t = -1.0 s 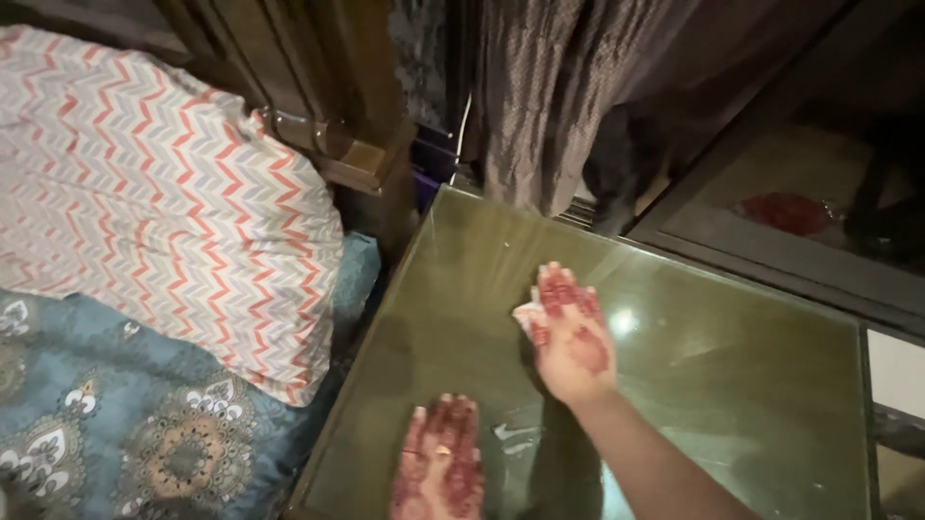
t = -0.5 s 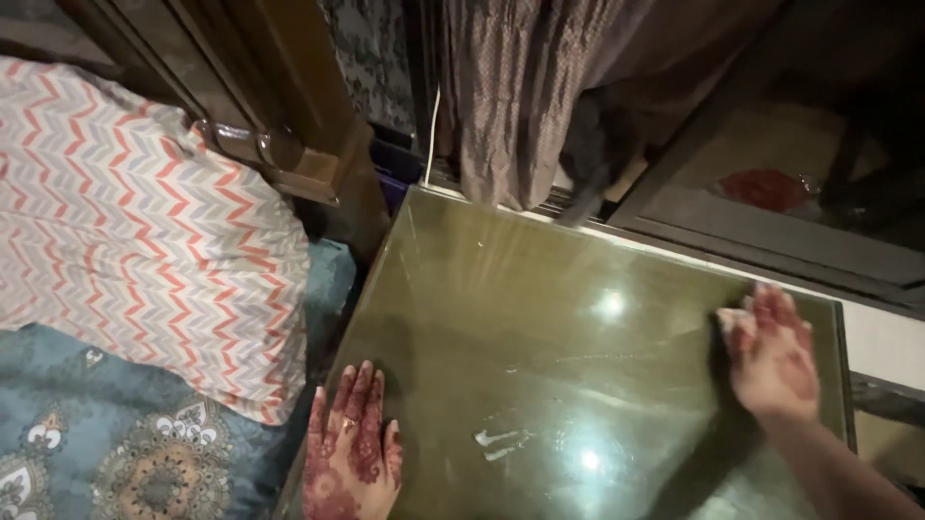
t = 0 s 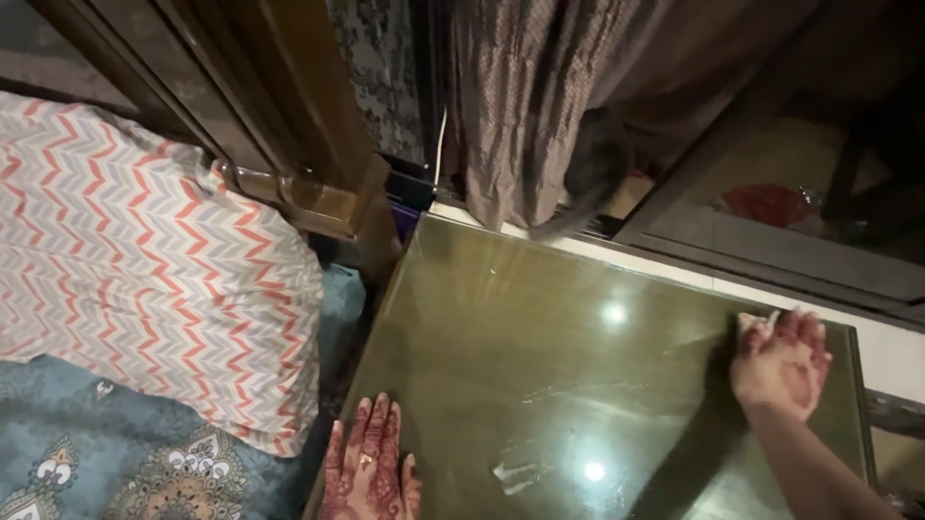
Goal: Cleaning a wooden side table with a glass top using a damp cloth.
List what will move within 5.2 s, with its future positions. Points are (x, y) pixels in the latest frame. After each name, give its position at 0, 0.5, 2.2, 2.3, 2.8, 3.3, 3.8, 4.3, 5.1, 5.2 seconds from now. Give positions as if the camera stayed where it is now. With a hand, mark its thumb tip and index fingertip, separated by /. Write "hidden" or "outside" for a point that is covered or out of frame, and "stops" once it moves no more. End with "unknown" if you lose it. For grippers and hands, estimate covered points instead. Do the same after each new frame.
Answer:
small white patterned cloth: (757, 322) (562, 274) (383, 369) (413, 354) (548, 348) (451, 400) (351, 436) (504, 453) outside outside
left hand: (410, 459)/(389, 406) (413, 460)/(390, 411) (391, 468)/(361, 416) (389, 468)/(360, 415) (371, 469)/(351, 417) (350, 465)/(332, 413) (344, 469)/(330, 417) (375, 481)/(364, 431) outside/(414, 474) outside/(412, 473)
right hand: (827, 353)/(819, 316) (567, 280)/(587, 244) (388, 402)/(376, 357) (417, 382)/(413, 338) (549, 364)/(565, 319) (453, 418)/(465, 368) (378, 459)/(388, 404) (504, 472)/(524, 420) outside/(792, 508) outside

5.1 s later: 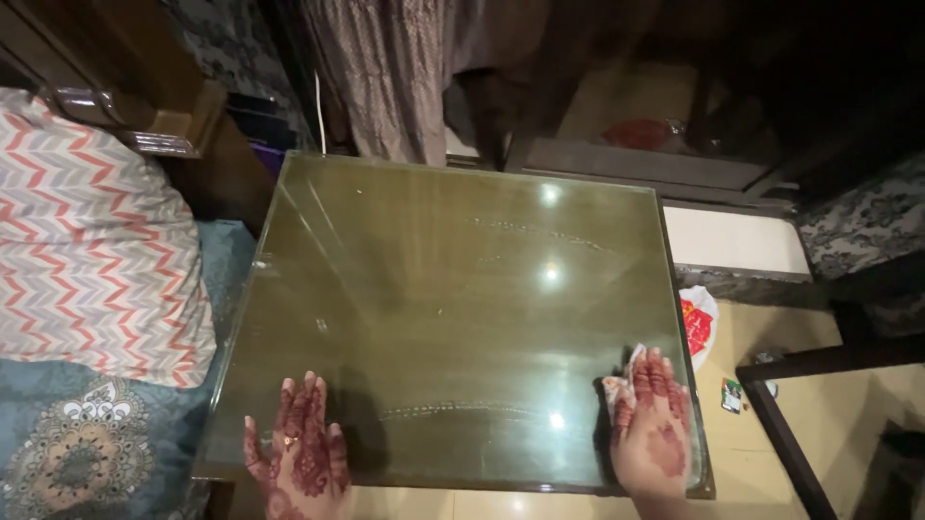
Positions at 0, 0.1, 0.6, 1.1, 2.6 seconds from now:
small white patterned cloth: (623, 380) (636, 389) (576, 409) (412, 378) (483, 364)
left hand: (333, 425)/(316, 379) (330, 423)/(314, 378) (302, 418)/(290, 368) (282, 429)/(272, 377) (277, 455)/(255, 405)
right hand: (625, 393)/(643, 352) (639, 402)/(660, 362) (581, 424)/(602, 378) (417, 396)/(437, 351) (478, 382)/(485, 338)

